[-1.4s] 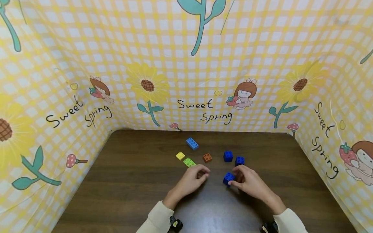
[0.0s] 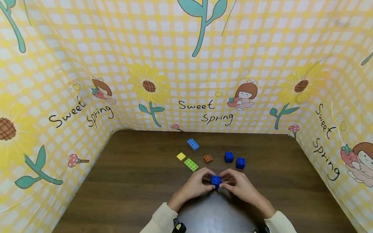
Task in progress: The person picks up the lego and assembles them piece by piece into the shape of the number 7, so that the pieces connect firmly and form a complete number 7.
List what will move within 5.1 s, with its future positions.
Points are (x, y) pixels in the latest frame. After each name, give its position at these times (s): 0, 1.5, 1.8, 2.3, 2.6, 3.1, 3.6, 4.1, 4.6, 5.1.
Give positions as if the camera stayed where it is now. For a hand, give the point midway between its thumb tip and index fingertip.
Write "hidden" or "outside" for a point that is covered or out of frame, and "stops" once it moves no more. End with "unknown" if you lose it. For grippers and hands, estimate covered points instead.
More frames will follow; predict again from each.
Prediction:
dark blue square brick: (216, 182) (201, 185) (201, 185) (201, 185) (203, 185) stops
dark blue square brick: (240, 163) (241, 163) (241, 163) (241, 163) (241, 163) (235, 161) (228, 162) (219, 166) (210, 170) (207, 177)
left hand: (209, 180) (196, 184) (196, 184) (196, 184) (198, 184) stops
right hand: (213, 180) (233, 160) (232, 161) (232, 161) (232, 161) (226, 160) (219, 161) (209, 165) (201, 170) (198, 177)

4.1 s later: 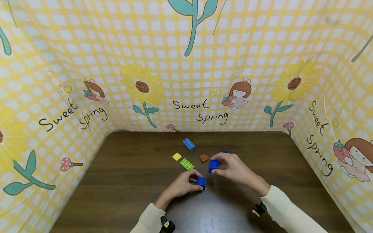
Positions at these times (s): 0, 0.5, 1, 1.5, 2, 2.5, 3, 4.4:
dark blue square brick: (214, 166) (206, 170) (202, 177) stops
right hand: (204, 165) (196, 170) (194, 177) (194, 178) (194, 180) (195, 179) (202, 167) (217, 157)

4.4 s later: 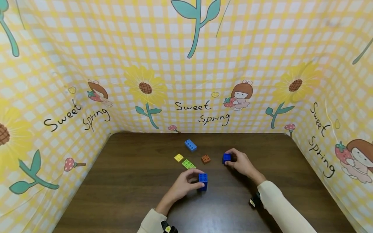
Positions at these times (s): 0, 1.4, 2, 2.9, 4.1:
dark blue square brick: (227, 158) (220, 158) (210, 165) (204, 171) (203, 172)
right hand: (219, 158) (210, 158) (200, 165) (196, 171) (195, 172)

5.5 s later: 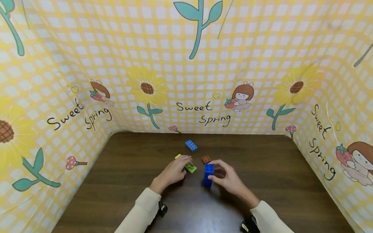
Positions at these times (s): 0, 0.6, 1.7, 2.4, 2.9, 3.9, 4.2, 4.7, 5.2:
dark blue square brick: (207, 184) (208, 184) (205, 182) (205, 182) (205, 182) (205, 182) (205, 182) (220, 176) (226, 171)
dark blue square brick: (208, 177) (208, 177) (205, 176) (205, 176) (205, 177) (205, 177) (205, 177) (220, 171) (225, 167)
dark blue square brick: (209, 170) (209, 169) (206, 168) (206, 171) (206, 172) (206, 172) (207, 171) (221, 166) (226, 163)
lime green rectangular plate: (191, 168) (192, 170) (191, 159) (201, 163) (202, 165) (202, 165) (202, 166) (218, 159) (223, 157)
left hand: (183, 167) (186, 171) (189, 161) (199, 166) (200, 167) (201, 168) (200, 166) (190, 161) (177, 158)
right hand: (201, 170) (202, 169) (200, 168) (199, 168) (199, 168) (199, 169) (199, 169) (214, 162) (221, 154)

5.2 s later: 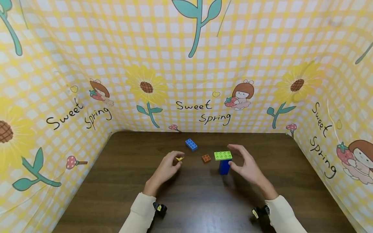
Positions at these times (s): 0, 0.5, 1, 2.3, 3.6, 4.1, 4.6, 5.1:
small yellow square plate: (180, 158) (179, 156) (179, 157) (178, 158) (179, 156) (176, 151) (177, 147) (179, 147)
light blue rectangular brick: (191, 144) (191, 144) hidden (185, 149) (184, 146) (182, 143) stops
left hand: (177, 157) (173, 154) (173, 157) (173, 159) (173, 156) (171, 151) (171, 146) (171, 145)
right hand: (220, 153) (183, 151) (175, 146) (181, 148) (176, 144) stops

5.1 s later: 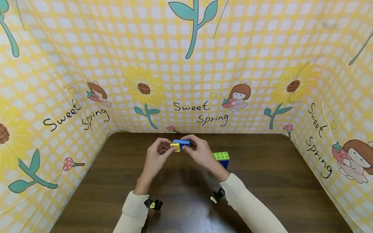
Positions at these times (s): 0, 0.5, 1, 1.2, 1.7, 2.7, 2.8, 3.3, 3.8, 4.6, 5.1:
dark blue square brick: (223, 171) (223, 171) (223, 171) (223, 171) (223, 171) (223, 171) (223, 171) (223, 171) (220, 173) (212, 174) (212, 174)
dark blue square brick: (225, 167) (225, 167) (225, 167) (225, 167) (225, 167) (225, 167) (225, 167) (225, 167) (221, 168) (212, 169) (212, 169)
dark blue square brick: (224, 162) (224, 162) (224, 162) (224, 162) (224, 162) hidden hidden hidden (221, 163) (212, 163) (212, 163)
lime green rectangular plate: (221, 156) (221, 156) (221, 156) (221, 156) (221, 156) (221, 156) (221, 156) (221, 156) (218, 156) (210, 157) (210, 157)
small yellow square plate: (175, 148) (178, 150) (181, 153) (181, 154) (183, 155) hidden hidden hidden hidden hidden hidden
light blue rectangular brick: (181, 144) (184, 146) (186, 151) (186, 152) (188, 152) (189, 152) (189, 153) (187, 152) (192, 156) (201, 152) (201, 154)
left hand: (168, 145) (173, 146) (174, 153) (175, 153) (178, 153) (183, 150) (184, 150) (183, 150) (189, 154) (197, 151) (199, 152)
right hand: (176, 143) (177, 145) (176, 152) (176, 154) (179, 153) (182, 154) (184, 154) (206, 153) (211, 157) (202, 157) (202, 157)

